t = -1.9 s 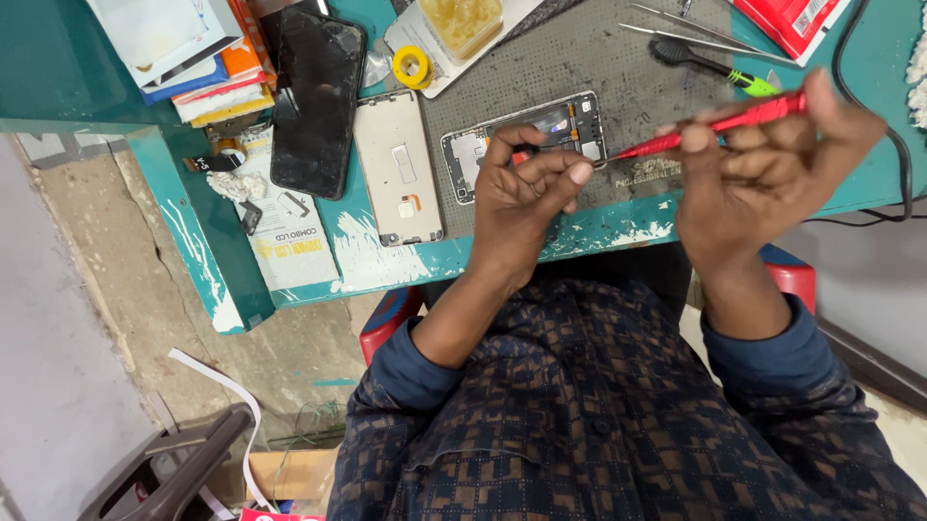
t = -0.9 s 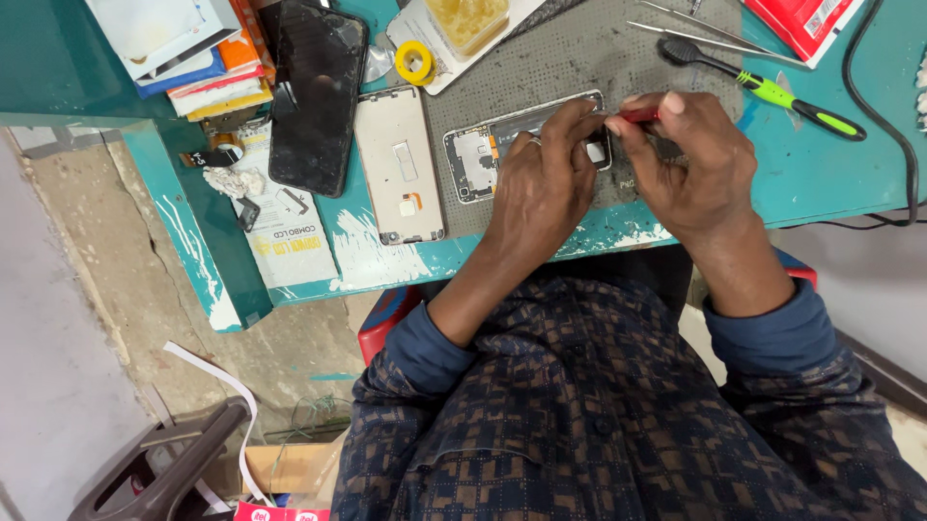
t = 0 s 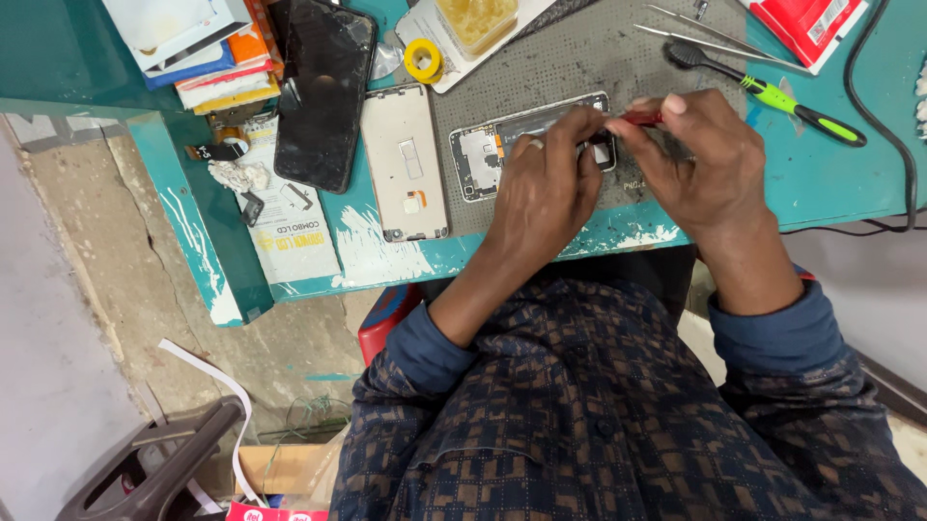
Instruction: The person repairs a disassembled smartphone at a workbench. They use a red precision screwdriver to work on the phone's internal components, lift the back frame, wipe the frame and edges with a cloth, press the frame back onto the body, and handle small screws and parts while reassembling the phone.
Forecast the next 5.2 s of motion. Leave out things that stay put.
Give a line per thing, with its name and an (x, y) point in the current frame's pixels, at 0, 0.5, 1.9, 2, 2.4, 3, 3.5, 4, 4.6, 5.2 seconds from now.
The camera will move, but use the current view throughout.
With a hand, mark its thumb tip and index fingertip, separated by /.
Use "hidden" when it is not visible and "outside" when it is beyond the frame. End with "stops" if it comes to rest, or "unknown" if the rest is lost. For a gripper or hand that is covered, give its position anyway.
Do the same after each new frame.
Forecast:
red precision screwdriver: (643, 117) (638, 99) (660, 99) (653, 88) (645, 96) (646, 103) (646, 100) (645, 98) (769, 130) (762, 129)
left hand: (588, 153)/(590, 111) (597, 181)/(596, 135) (602, 182)/(599, 138) (600, 182)/(599, 137) (599, 184)/(595, 138) (599, 190)/(596, 147) (603, 190)/(601, 148) (600, 191)/(600, 145) (387, 172)/(385, 163) (397, 183)/(389, 178)
right hand: (619, 125)/(670, 88) (625, 118)/(659, 80) (640, 112)/(686, 68) (642, 114)/(683, 67) (633, 113)/(670, 76) (630, 120)/(671, 82) (631, 113)/(665, 75) (642, 109)/(680, 71) (750, 148)/(811, 137) (742, 154)/(818, 121)

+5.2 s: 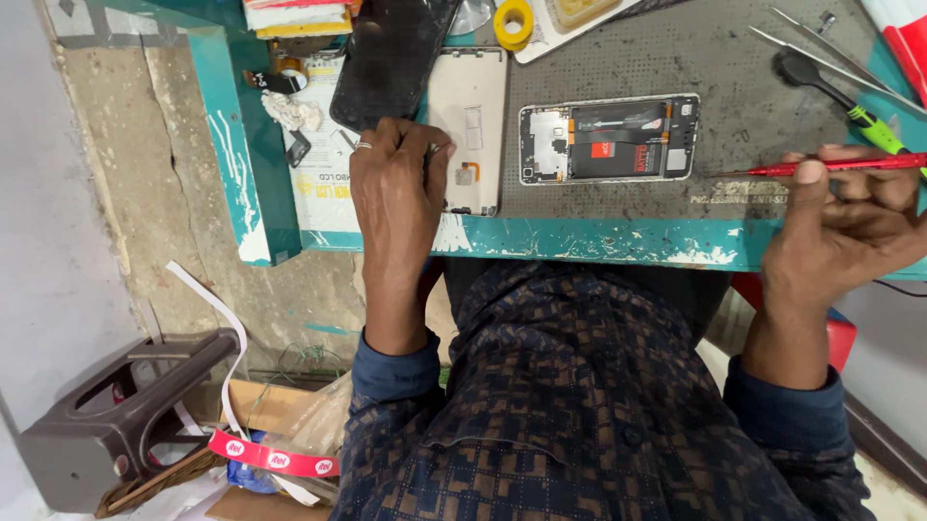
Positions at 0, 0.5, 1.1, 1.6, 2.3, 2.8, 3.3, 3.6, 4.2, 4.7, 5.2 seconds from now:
red precision screwdriver: (837, 165) (824, 167) (830, 202) (772, 246) (770, 238) (787, 233) (755, 187) (728, 183) (725, 183) (723, 192) (710, 168)
left hand: (446, 150)/(439, 143) (448, 142)/(441, 138) (555, 207)/(511, 165) (629, 232)/(612, 172) (636, 238)/(619, 187) (650, 238)/(624, 189) (681, 191)/(681, 121) (669, 193)/(679, 133) (669, 190)/(678, 135) (654, 205)/(664, 159) (665, 212)/(673, 172)
right hand: (808, 187)/(901, 167) (784, 175)/(909, 168) (790, 203)/outside (742, 241)/(876, 247) (737, 244)/(869, 246) (741, 237)/(897, 240) (716, 194)/(828, 177) (700, 183)/(778, 177) (697, 186)/(775, 174) (697, 194)/(769, 180) (695, 175)/(757, 139)

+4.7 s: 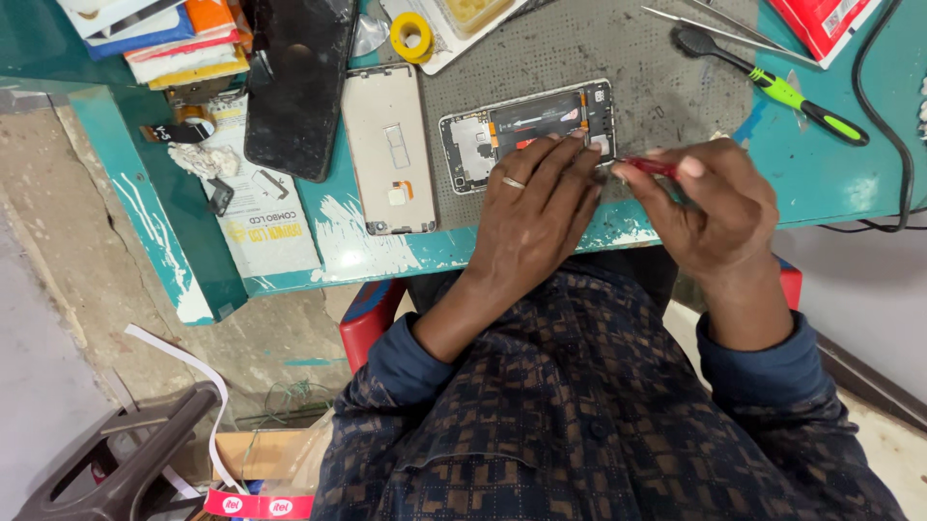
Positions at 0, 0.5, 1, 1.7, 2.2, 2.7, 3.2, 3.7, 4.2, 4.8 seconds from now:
red precision screwdriver: (652, 168) (638, 146) (636, 139) (637, 148) (648, 159) (781, 127) (740, 113) (728, 106) (712, 138) (691, 191)
left hand: (595, 189)/(594, 144) (607, 193)/(606, 154) (614, 190)/(608, 153) (612, 196)/(602, 157) (619, 201)/(613, 159) (383, 138)/(377, 124) (403, 98)/(400, 100) (427, 112)/(416, 115) (561, 175)/(541, 151) (577, 222)/(561, 194)
right hand: (631, 172)/(689, 152) (627, 154)/(673, 112) (623, 148)/(668, 119) (625, 165)/(670, 128) (636, 159)/(675, 144) (731, 142)/(876, 129) (697, 132)/(811, 100) (689, 118)/(795, 84) (669, 152)/(800, 110) (643, 207)/(771, 164)

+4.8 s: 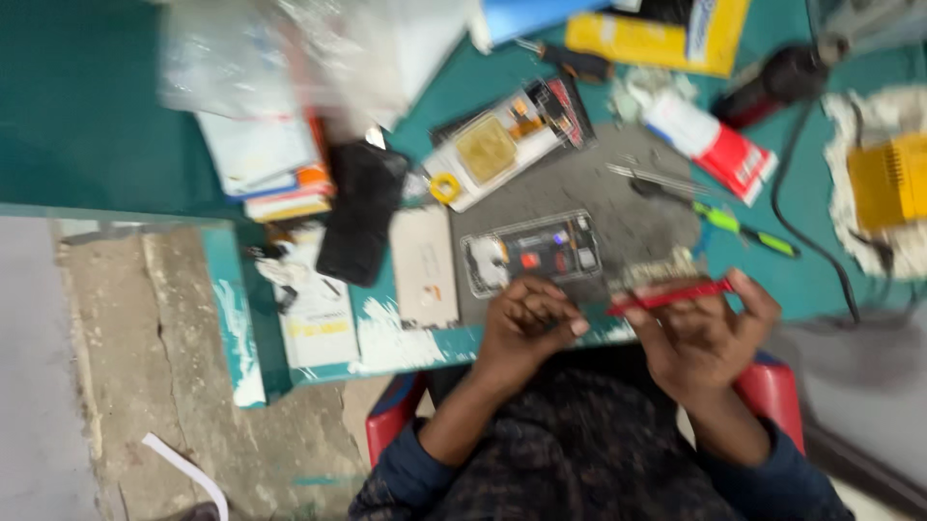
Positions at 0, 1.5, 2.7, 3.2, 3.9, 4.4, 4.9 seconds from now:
red precision screwdriver: (672, 297) (725, 334) (665, 217) (611, 202) (610, 205) (615, 193) (629, 191)
left hand: (581, 326)/(565, 301) (576, 337)/(574, 286) (586, 249)/(548, 204) (566, 233)/(557, 177) (573, 237)/(559, 178) (628, 332)/(602, 267) (639, 333)/(609, 266)
right hand: (635, 311)/(729, 273) (660, 330)/(796, 315) (631, 243)/(722, 190) (600, 214)/(630, 181) (601, 215)/(627, 188) (613, 213)/(640, 186) (620, 211)/(649, 178)

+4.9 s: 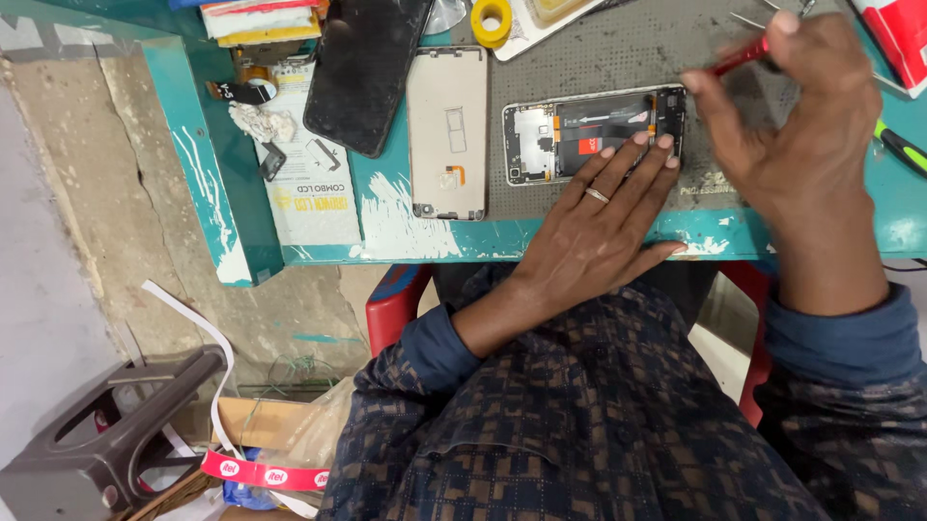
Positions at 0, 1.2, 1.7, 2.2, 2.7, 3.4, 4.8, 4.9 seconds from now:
red precision screwdriver: (739, 58) (750, 53) (737, 54) (734, 60) (738, 62) (864, 148) (737, 111) (737, 103)
left hand: (685, 245)/(670, 161) (687, 252)/(673, 164) (680, 250)/(667, 165) (680, 251)/(665, 164) (677, 247)/(663, 164) (689, 216)/(651, 113) (509, 207)/(463, 166) (471, 188)/(419, 158)
right hand: (711, 87)/(784, 39) (722, 81)/(805, 32) (732, 80)/(801, 29) (713, 79)/(797, 39) (713, 73)/(789, 24) (819, 154)/outside (737, 126)/(755, 150) (741, 128)/(750, 148)

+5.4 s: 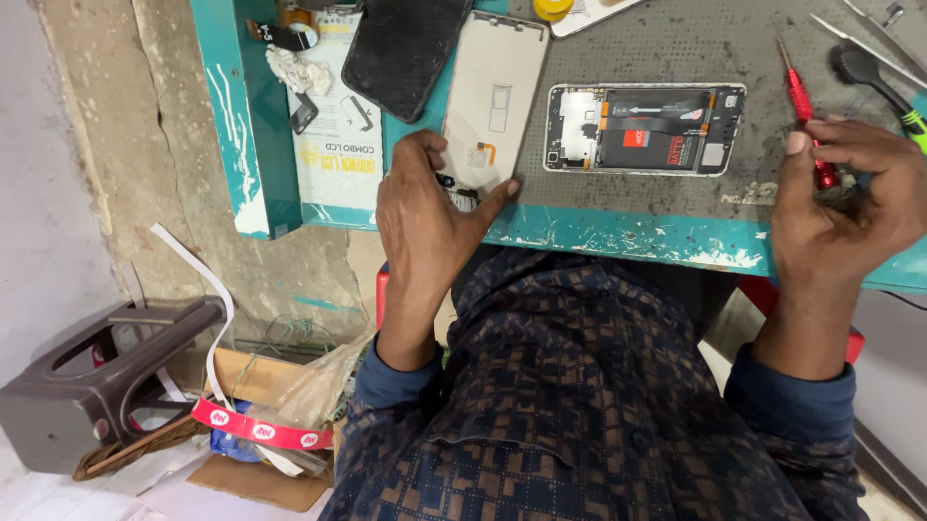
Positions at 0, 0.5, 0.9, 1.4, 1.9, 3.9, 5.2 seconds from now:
rose-gold phone back cover: (492, 107) (495, 109) (495, 111) (515, 112) (499, 108) (554, 266) (596, 270)
small SIM card tray: (500, 109) (511, 123) hidden hidden hidden (519, 119) (519, 119)
left hand: (515, 183)/(436, 140) (490, 184)/(434, 147) (446, 173)/(445, 151) (448, 170)/(450, 155) (426, 165)/(423, 123) (535, 220)/(582, 164) (541, 263)/(630, 206)
right hand: (801, 165)/(817, 170) (801, 166)/(817, 163) (797, 166)/(817, 164) (796, 167)/(813, 169) (663, 170)/(710, 114) unknown

